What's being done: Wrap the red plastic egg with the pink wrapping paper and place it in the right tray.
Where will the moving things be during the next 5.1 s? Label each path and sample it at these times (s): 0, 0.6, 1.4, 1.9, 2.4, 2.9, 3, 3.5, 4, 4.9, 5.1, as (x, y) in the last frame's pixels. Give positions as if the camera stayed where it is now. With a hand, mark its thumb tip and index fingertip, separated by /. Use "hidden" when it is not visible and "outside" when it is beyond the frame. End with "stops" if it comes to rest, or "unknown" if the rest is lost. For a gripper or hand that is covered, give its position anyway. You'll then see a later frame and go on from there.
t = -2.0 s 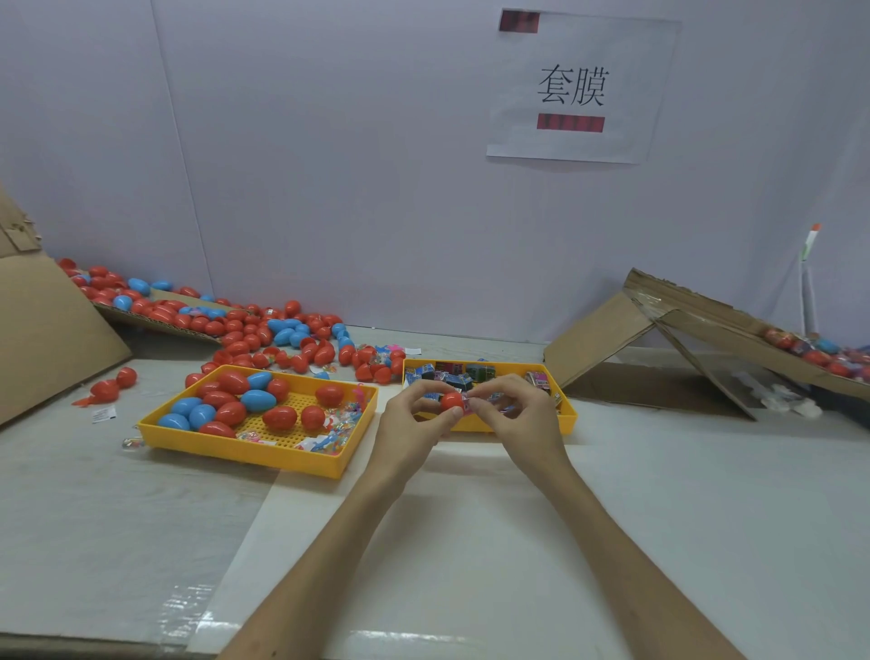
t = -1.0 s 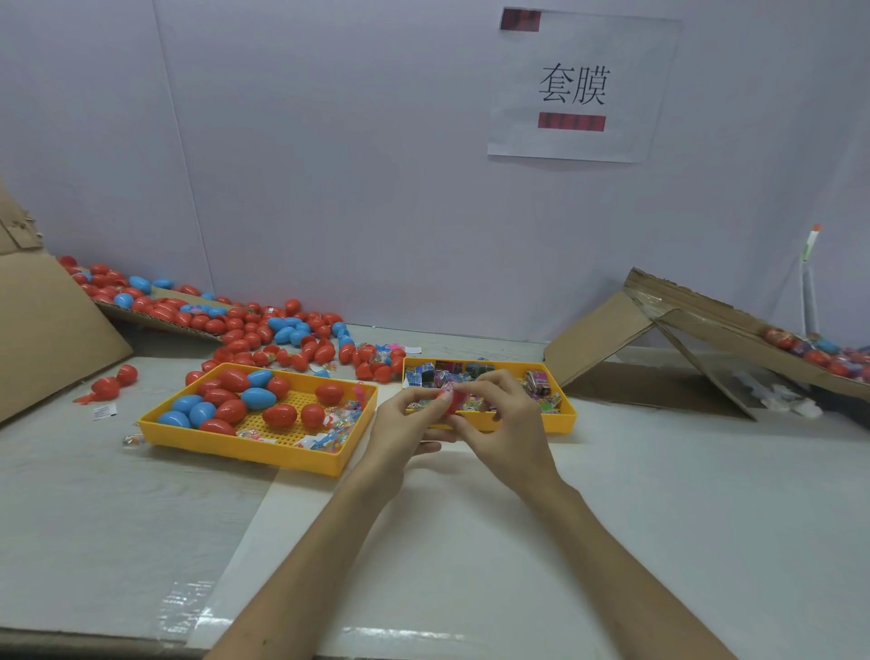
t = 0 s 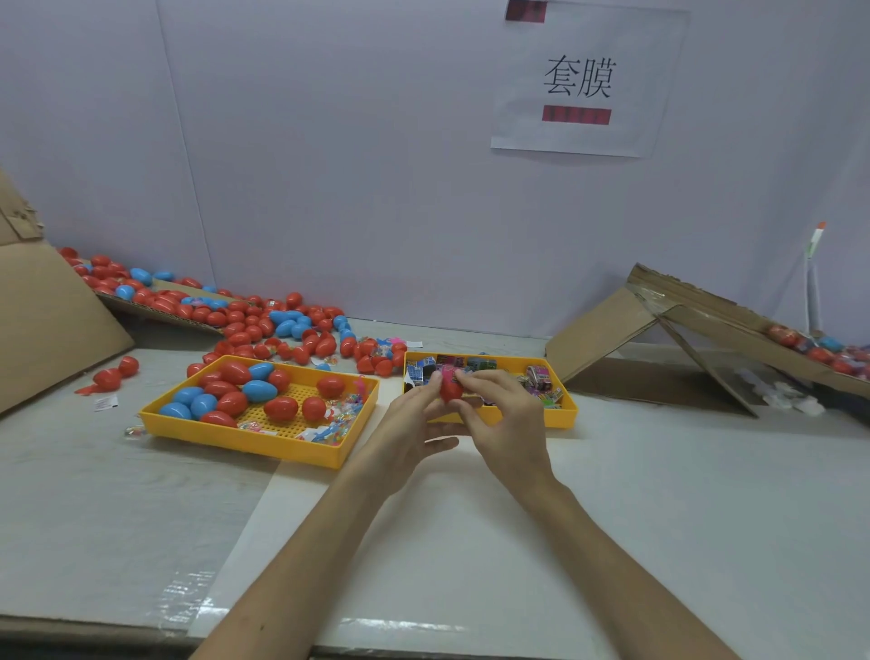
left hand: (446, 371)/(471, 390) (445, 369)/(474, 383) (449, 367)/(481, 380) (445, 371)/(479, 389) (445, 374)/(481, 395) (452, 375)/(472, 393) (451, 375)/(472, 394) (452, 378)/(473, 397) (453, 379)/(475, 398) (452, 376)/(475, 417) (447, 377)/(479, 417)

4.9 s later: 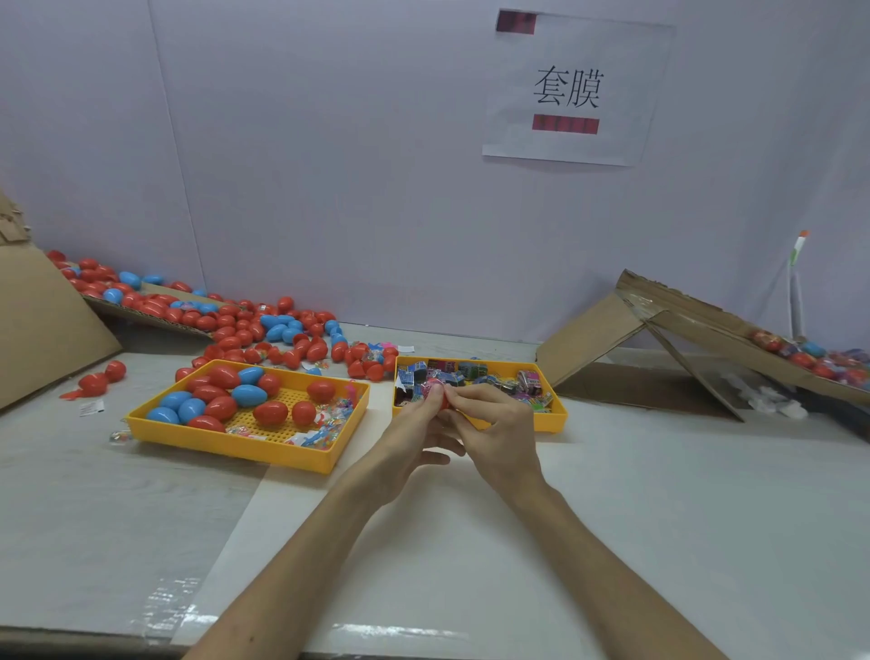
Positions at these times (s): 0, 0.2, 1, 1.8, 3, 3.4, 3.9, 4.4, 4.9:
red plastic egg: (442, 397) (440, 398) (444, 399) (445, 393) (452, 398) (441, 390) (447, 394) (456, 398) (459, 403)
pink wrapping sleeve: (435, 389) (435, 388) (440, 386) (439, 382) (450, 393) (439, 385) (448, 390) (456, 398) (459, 403)
left hand: (442, 381)/(465, 421) (438, 382)/(469, 421) (436, 381)/(465, 424) (448, 383)/(442, 413) (461, 406)/(456, 376) (445, 395)/(439, 365) (438, 391)/(452, 373) (452, 391)/(461, 378) (456, 403)/(472, 384)
right hand: (449, 408)/(446, 383) (448, 406)/(445, 384) (458, 396)/(455, 386) (461, 398)/(457, 393) (464, 404)/(466, 405) (467, 387)/(459, 381) (463, 388)/(460, 380) (465, 385)/(459, 382) (468, 387)/(463, 387)

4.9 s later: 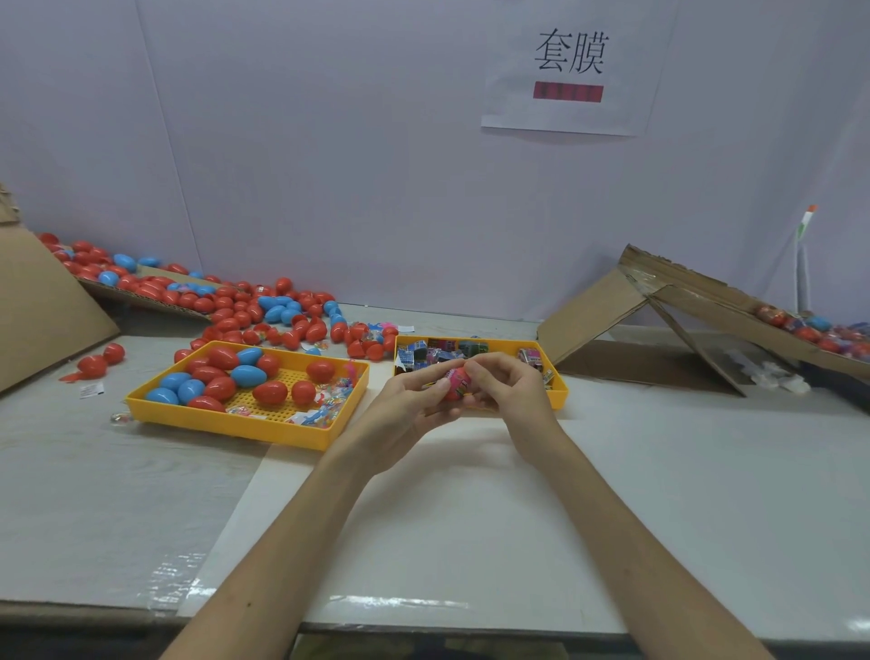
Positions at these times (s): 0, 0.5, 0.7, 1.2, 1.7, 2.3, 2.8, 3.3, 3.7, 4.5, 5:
red plastic egg: (458, 380) (447, 384) (448, 380) (454, 380) (455, 371) (632, 239) (758, 306) stops
pink wrapping sleeve: (458, 380) (446, 381) (448, 377) (454, 379) (455, 371) (632, 239) (758, 306) stops
red plastic egg: (303, 392) (303, 392) (303, 392) (303, 392) (303, 392) (303, 392) (303, 392) hidden hidden (415, 381) (411, 386)
pink wrapping sleeve: hidden hidden hidden hidden hidden hidden hidden hidden (494, 361) (475, 366) (452, 377)
left hand: (456, 380)/(472, 361) (462, 382)/(455, 368) (460, 384)/(458, 367) (458, 389)/(461, 363) (457, 383)/(452, 351) (416, 369)/(431, 369) (413, 371)/(433, 366) (354, 381)/(345, 359) (353, 384)/(348, 363) (438, 362)/(447, 381) (441, 375)/(446, 380)
right hand: (468, 364)/(463, 364) (459, 365)/(460, 375) (462, 363)/(461, 374) (464, 360)/(461, 372) (472, 361)/(460, 362) (624, 259)/(605, 260) (513, 374)/(503, 372) (494, 375)/(483, 391) (508, 364)/(494, 364) (472, 375)/(467, 368) (458, 379)/(460, 379)

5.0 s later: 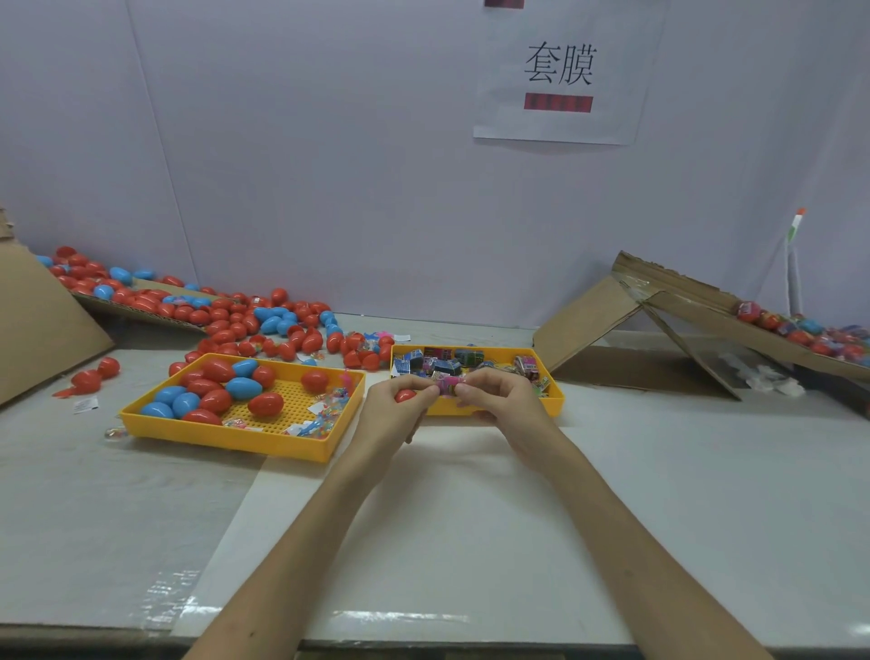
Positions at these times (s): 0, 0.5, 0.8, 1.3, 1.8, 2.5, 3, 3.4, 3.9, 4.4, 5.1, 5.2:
red plastic egg: (406, 396) (406, 400) (405, 396) (422, 383) (426, 380) (436, 383) (438, 388) (438, 389) (437, 390) (437, 395) (436, 388) (438, 386)
pink wrapping sleeve: (447, 386) (445, 391) (445, 393) (449, 387) (448, 381) (453, 381) (451, 388) (451, 390) (449, 390) (445, 390) (439, 374) (436, 371)
left hand: (437, 384)/(442, 390) (442, 386)/(440, 394) (434, 390)/(441, 391) (418, 367)/(434, 363) (431, 382)/(429, 361) (440, 385)/(437, 363) (445, 392)/(442, 371) (446, 393)/(445, 372) (448, 396)/(443, 374) (446, 401)/(444, 376) (433, 386)/(432, 374) (434, 386)/(433, 375)
right hand: (454, 388)/(456, 388) (451, 393)/(449, 387) (453, 393)/(445, 384) (460, 384)/(454, 378) (462, 385)/(453, 374) (451, 396)/(460, 384) (455, 383)/(460, 369) (453, 385)/(453, 382) (453, 387)/(454, 386) (450, 396)/(451, 395) (447, 390)/(456, 381) (439, 399)/(447, 383)

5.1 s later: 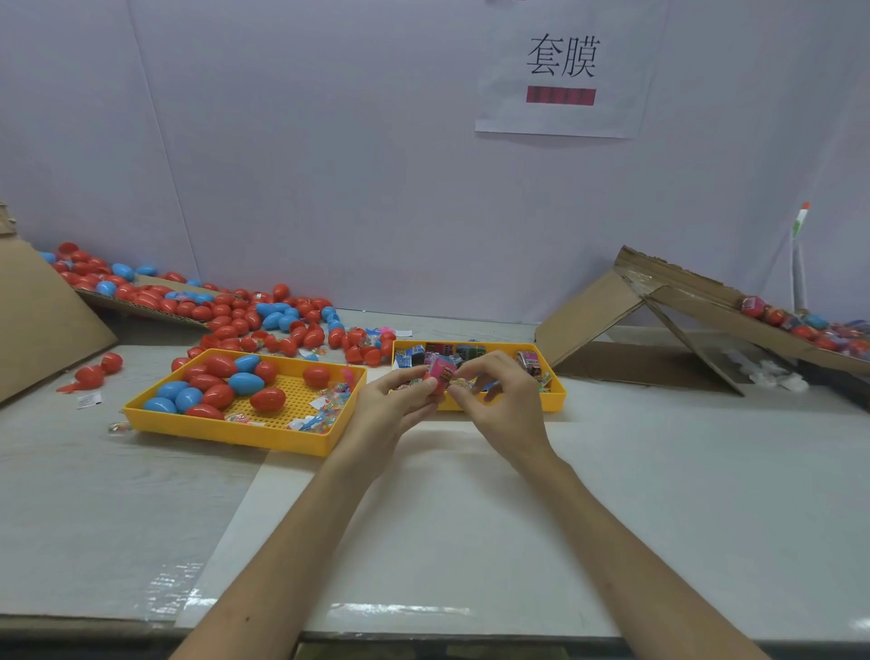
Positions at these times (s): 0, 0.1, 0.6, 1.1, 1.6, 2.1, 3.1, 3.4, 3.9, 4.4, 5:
left hand: (435, 381)/(433, 369) (435, 381)/(435, 370) (433, 369)/(447, 375) (433, 370)/(448, 374) (436, 369)/(455, 374) (439, 371)/(456, 377) (437, 365)/(460, 371) (434, 362)/(465, 366) (435, 360)/(465, 366) (433, 366)/(465, 373) (439, 366)/(464, 374)
right hand: (449, 385)/(457, 376) (440, 394)/(448, 378) (446, 389)/(447, 371) (446, 387)/(449, 372) (446, 387)/(449, 370) (446, 387)/(449, 372) (450, 383)/(453, 362) (443, 382)/(451, 353) (449, 382)/(452, 354) (452, 381)/(457, 359) (449, 382)/(441, 358)

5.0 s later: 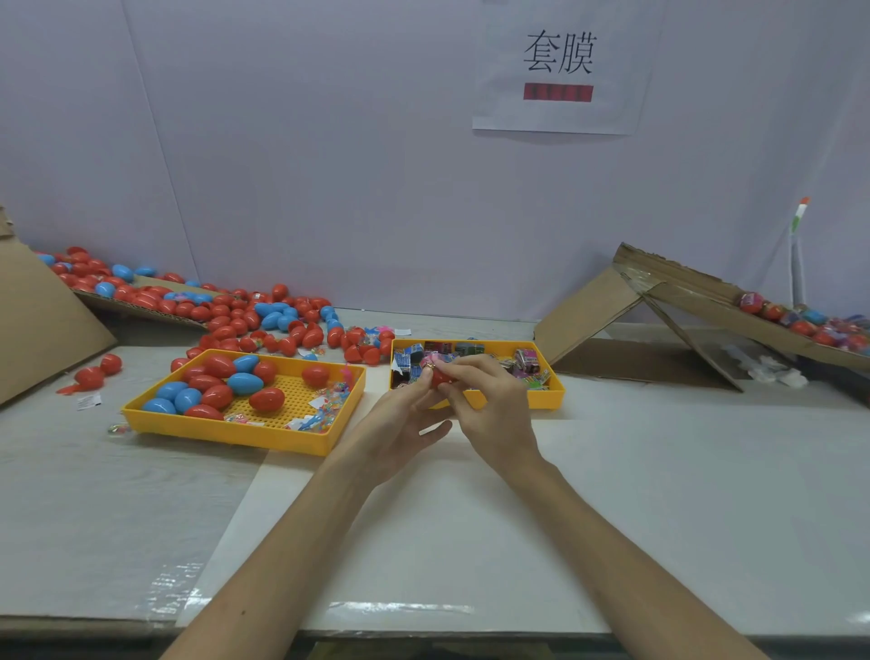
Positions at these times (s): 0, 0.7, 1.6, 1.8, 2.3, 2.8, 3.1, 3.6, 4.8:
red plastic egg: (439, 376) (443, 375) (440, 372) (436, 367) (440, 373) (440, 379) (446, 381) (449, 384) (463, 362)
pink wrapping sleeve: (432, 362) (436, 363) (436, 364) (436, 363) (437, 365) (437, 372) (442, 376) (445, 377) (461, 360)
left hand: (437, 364)/(463, 372) (437, 367)/(452, 376) (444, 372)/(455, 375) (445, 370)/(452, 363) (444, 371)/(451, 374) (451, 373)/(441, 354) (457, 386)/(446, 360) (457, 386)/(455, 366) (433, 376)/(417, 349)
right hand: (447, 380)/(440, 356) (458, 374)/(453, 365) (447, 381)/(448, 365) (447, 377)/(446, 364) (456, 372)/(453, 372) (457, 379)/(457, 382) (463, 378)/(464, 382) (462, 380)/(465, 383) (470, 359)/(466, 353)

